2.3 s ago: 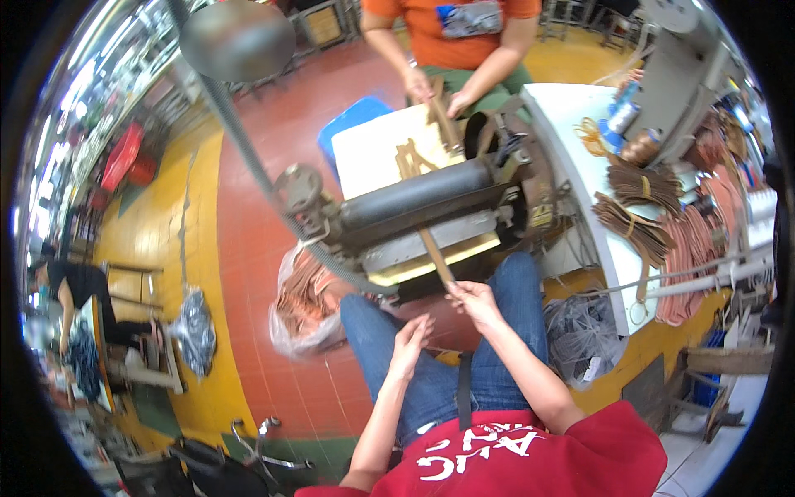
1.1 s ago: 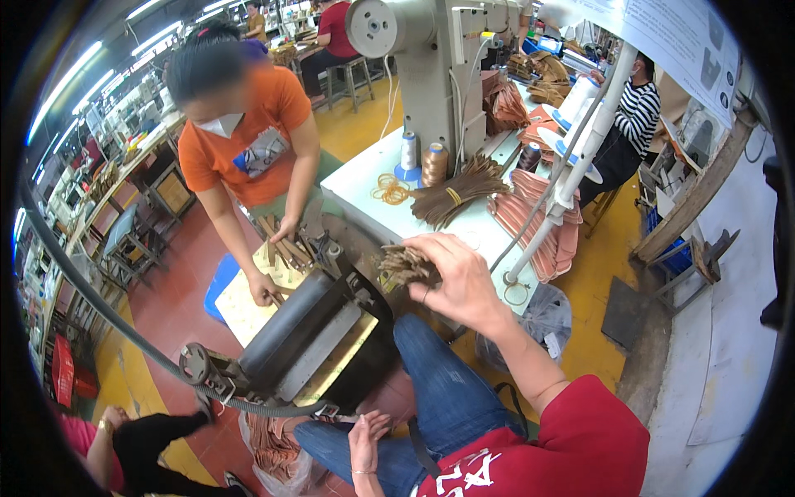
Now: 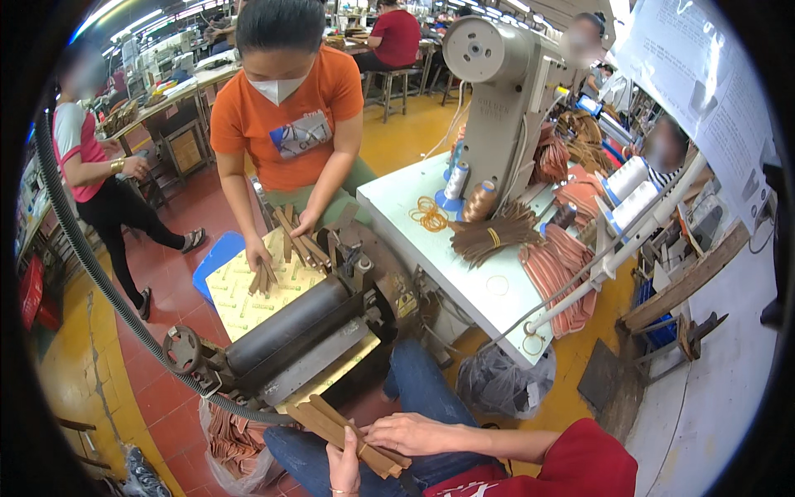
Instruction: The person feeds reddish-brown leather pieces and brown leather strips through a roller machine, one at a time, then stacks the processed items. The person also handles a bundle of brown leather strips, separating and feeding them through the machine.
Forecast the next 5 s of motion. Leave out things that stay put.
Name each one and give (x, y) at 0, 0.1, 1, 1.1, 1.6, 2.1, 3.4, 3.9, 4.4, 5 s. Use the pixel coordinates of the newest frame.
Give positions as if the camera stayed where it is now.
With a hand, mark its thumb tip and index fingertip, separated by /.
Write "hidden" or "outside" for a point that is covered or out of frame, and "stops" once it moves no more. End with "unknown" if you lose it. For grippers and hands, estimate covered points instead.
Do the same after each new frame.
bundle of brown leather strips: (349, 436) (350, 440) (308, 450) (289, 451) (342, 455) (328, 453) (405, 475) (373, 454) (348, 439) (322, 444)
yellow rubber band: (363, 447) (356, 448) (411, 482) (422, 432) (471, 239) hidden hidden hidden hidden hidden
brown leather strip: hidden hidden hidden hidden hidden hidden hidden hidden (343, 441) (364, 424)
left hand: (345, 428)/(349, 423) (341, 430)/(352, 425) (299, 438)/(301, 427) (293, 441)/(291, 431) (352, 449)/(349, 439) (339, 448)/(334, 438) (386, 471)/(388, 435) (387, 458)/(390, 438) (382, 448)/(367, 428) (339, 443)/(338, 425)
right hand: (380, 445)/(370, 438) (383, 447)/(370, 439) (410, 479)/(415, 472) (422, 450)/(430, 443) (462, 255)/(466, 251) (405, 196)/(411, 198) (399, 447)/(401, 442) (359, 427)/(322, 422) (363, 446)/(368, 433) (366, 410)/(367, 409)

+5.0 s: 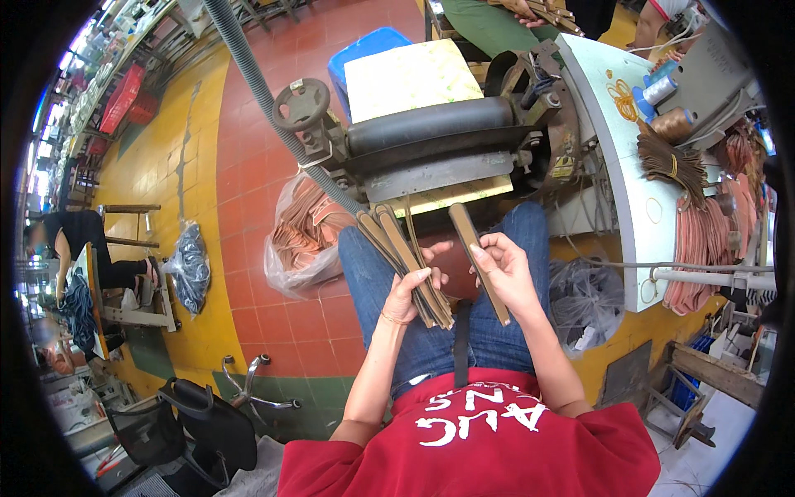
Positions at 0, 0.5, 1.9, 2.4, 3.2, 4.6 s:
bundle of brown leather strips: (405, 265) (409, 230) (406, 248) (405, 238) (417, 244) (402, 248)
brown leather strip: (478, 262) (461, 242) (418, 88) stops
brown leather strip: hidden hidden (452, 273) (450, 192) (418, 95) hidden
brown leather strip: hidden hidden hidden hidden (451, 231) (423, 93)
left hand: (425, 272)/(433, 252) (435, 237)/(435, 209) (434, 247)/(430, 239) (431, 236)/(428, 225) (442, 238)/(442, 230) (422, 246)/(425, 239)
right hand: (475, 250)/(474, 249) (476, 262)/(469, 267) (455, 263)/(452, 258) (456, 192)/(450, 200) (474, 261)/(472, 238) (450, 238)/(452, 228)

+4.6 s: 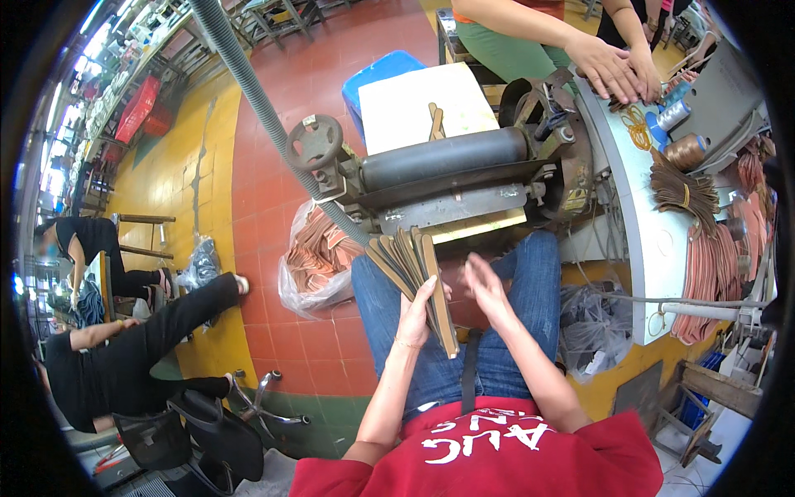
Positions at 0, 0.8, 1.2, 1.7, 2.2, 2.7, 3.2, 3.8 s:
brown leather strip: (439, 292) (455, 269) (481, 251) (461, 194) hidden hidden hidden hidden
brown leather strip: hidden hidden hidden (443, 277) (474, 259) (472, 208) hidden hidden
brown leather strip: hidden hidden hidden hidden hidden hidden (475, 237) (439, 115)
left hand: (434, 280)/(438, 272) (452, 268)/(446, 261) (442, 261)/(437, 257) (438, 271)/(437, 267) (447, 268)/(442, 263) (434, 281)/(435, 273) (434, 271)/(436, 260) (438, 268)/(439, 257)
right hand: (462, 271)/(465, 259) (470, 292)/(473, 290) (488, 269)/(484, 268) (477, 250)/(481, 239) (486, 281)/(480, 278) (483, 226)/(487, 221) (488, 261)/(483, 263) (477, 292)/(474, 293)

